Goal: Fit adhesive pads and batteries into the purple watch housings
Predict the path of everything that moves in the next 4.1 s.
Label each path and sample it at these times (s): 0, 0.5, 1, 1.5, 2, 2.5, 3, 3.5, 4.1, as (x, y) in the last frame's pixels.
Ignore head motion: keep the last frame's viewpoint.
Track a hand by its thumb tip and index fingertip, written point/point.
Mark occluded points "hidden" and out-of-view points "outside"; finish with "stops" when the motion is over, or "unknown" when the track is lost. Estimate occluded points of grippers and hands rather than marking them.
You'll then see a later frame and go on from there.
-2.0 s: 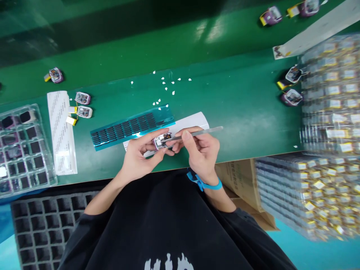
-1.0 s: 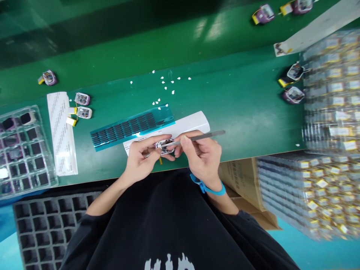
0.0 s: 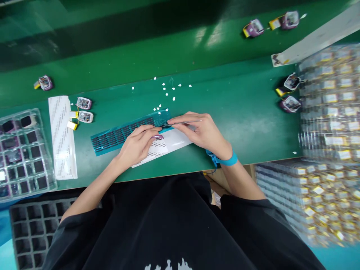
purple watch housing with battery: (158, 137) hidden (103, 108) (91, 105) (101, 111) (95, 109) (80, 79) (66, 80) (66, 80)
purple watch housing with battery: (84, 103) (84, 103) (84, 103) (84, 103) (84, 103) (84, 103) (85, 104) (86, 105) (142, 116)
metal tweezers: (184, 123) (183, 100) (164, 129) (158, 133) (157, 138) (157, 133) (157, 134) (159, 132) (174, 118)
left hand: (154, 138)/(162, 135) (134, 112)/(142, 112) (130, 110)/(131, 115) (129, 110)/(121, 117) (133, 114)/(124, 123) (133, 113)/(129, 111) (101, 87)/(98, 78) (89, 107)/(82, 100) (145, 109)/(141, 109)
right hand: (173, 127)/(165, 127) (166, 100)/(158, 91) (156, 127)/(143, 124) (152, 131)/(139, 131) (150, 136)/(139, 135) (150, 131)/(139, 126) (151, 128)/(138, 125) (152, 127)/(139, 122) (158, 122)/(152, 111)

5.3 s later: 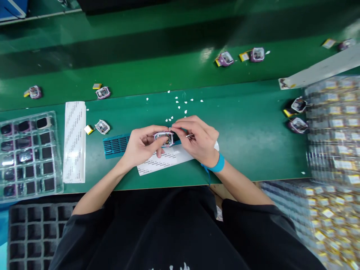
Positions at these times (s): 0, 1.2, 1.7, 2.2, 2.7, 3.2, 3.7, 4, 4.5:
purple watch housing with battery: (164, 139) (161, 137) (164, 138) (167, 142) (164, 167) (163, 167) (162, 167) (172, 159) (180, 158)
metal tweezers: (190, 136) (180, 147) (180, 155) (191, 131) (202, 146) (196, 143) (198, 142) (215, 142) (210, 152)
left hand: (170, 139)/(171, 133) (164, 137)/(158, 127) (165, 137)/(159, 136) (169, 140)/(164, 138) (165, 167)/(168, 167) (165, 168)/(168, 165) (166, 167)/(169, 165) (170, 160)/(172, 156) (177, 163)/(182, 150)
right hand: (176, 127)/(171, 128) (179, 130)/(166, 129) (176, 135)/(163, 133) (165, 137)/(167, 137) (195, 140)/(183, 150) (183, 144)/(180, 149) (185, 142)/(180, 148) (199, 140)/(195, 145) (192, 151)/(188, 155)

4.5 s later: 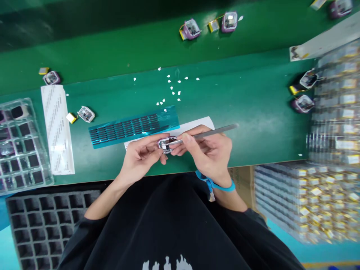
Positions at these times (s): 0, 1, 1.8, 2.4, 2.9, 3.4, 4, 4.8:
purple watch housing with battery: (168, 145) (166, 145) (162, 139) (167, 147) (125, 97) (127, 105) (129, 107) (117, 87)
metal tweezers: (201, 136) (199, 137) (188, 122) (198, 109) (180, 125) (168, 135) (167, 136) (178, 124)
left hand: (167, 151)/(172, 136) (167, 150)/(171, 139) (158, 136)/(165, 133) (162, 136)/(168, 135) (130, 98)/(134, 106) (136, 108)/(126, 113) (144, 112)/(137, 113) (125, 94)/(115, 82)
right hand: (182, 136)/(178, 141) (176, 140)/(174, 145) (178, 125)/(173, 126) (181, 108)/(170, 100) (165, 120)/(152, 117) (159, 130)/(147, 130) (155, 132)/(145, 131) (164, 119)/(155, 111)

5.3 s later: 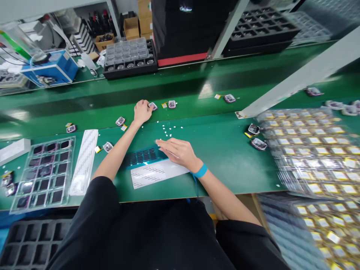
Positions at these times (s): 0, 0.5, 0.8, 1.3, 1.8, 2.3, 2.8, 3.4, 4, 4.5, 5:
purple watch housing with battery: (152, 106) (154, 142) (150, 147) (147, 147) (148, 147) (148, 148) (147, 148) (150, 152) (152, 156) stops
metal tweezers: (167, 151) (168, 146) (163, 152) (160, 154) (163, 151) (163, 152) (162, 153) (166, 154) (164, 162) (162, 159) (161, 160)
left hand: (153, 107)/(152, 106) (154, 139)/(152, 135) (155, 146)/(152, 141) (152, 145)/(147, 145) (152, 146)/(150, 145) (153, 147)/(153, 146) (151, 147)/(153, 146) (155, 151)/(156, 151) (157, 155)/(158, 156) (158, 157)/(158, 158) (156, 152)/(157, 154)
right hand: (161, 148)/(155, 144) (163, 146)/(161, 145) (157, 151)/(157, 147) (157, 151)/(154, 147) (160, 151)/(154, 149) (160, 151)/(155, 151) (158, 151)/(154, 150) (159, 151)/(156, 149) (161, 155)/(153, 151) (163, 149)/(158, 149) (160, 154)/(155, 152)

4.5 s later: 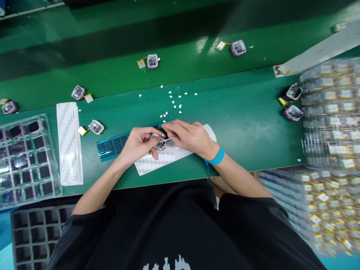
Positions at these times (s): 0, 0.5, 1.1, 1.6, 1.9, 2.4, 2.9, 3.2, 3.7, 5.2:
purple watch housing with battery: (159, 143) (159, 138) (155, 136) (157, 135) (158, 134) (157, 134) (157, 134) (159, 138) (165, 155) (169, 151)
metal tweezers: (169, 140) (168, 141) (172, 132) (171, 139) (166, 140) (165, 138) (169, 142) (180, 133) (203, 112) (201, 141)
left hand: (165, 139)/(164, 139) (161, 133)/(162, 134) (161, 132)/(160, 131) (164, 129)/(155, 127) (162, 130)/(156, 129) (160, 128)/(153, 129) (161, 130)/(154, 130) (161, 136)/(158, 136) (171, 154)/(173, 152) (176, 158)/(177, 143)
right hand: (171, 127)/(163, 126) (166, 134)/(159, 131) (179, 121)/(164, 115) (172, 129)/(160, 128) (169, 130)/(158, 127) (167, 130)/(154, 124) (172, 131)/(157, 128) (163, 132)/(161, 132) (196, 103)/(194, 133) (192, 137)/(178, 147)

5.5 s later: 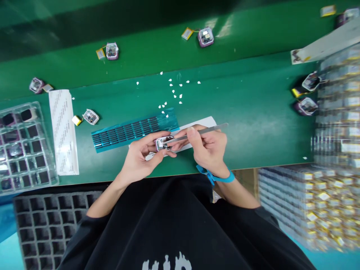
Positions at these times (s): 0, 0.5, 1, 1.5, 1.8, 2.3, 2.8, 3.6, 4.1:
purple watch housing with battery: (164, 143) (163, 143) (163, 147) (163, 150) (150, 132) (152, 132) (112, 93) (140, 110) (140, 111)
metal tweezers: (196, 133) (192, 134) (193, 134) (224, 119) (180, 113) (170, 117) (202, 104) (170, 137) (172, 138)
left hand: (171, 151)/(173, 135) (169, 149)/(171, 136) (167, 148)/(172, 139) (162, 152)/(169, 144) (147, 132)/(154, 130) (149, 132)/(156, 130) (118, 97)/(121, 100) (143, 109)/(135, 117) (145, 110)/(136, 119)
right hand: (185, 128)/(172, 139) (183, 129)/(171, 144) (183, 129)/(172, 147) (200, 116)/(183, 124) (166, 116)/(159, 121) (164, 118)/(156, 118) (182, 100)/(166, 96) (162, 130)/(147, 128) (161, 130)/(147, 130)

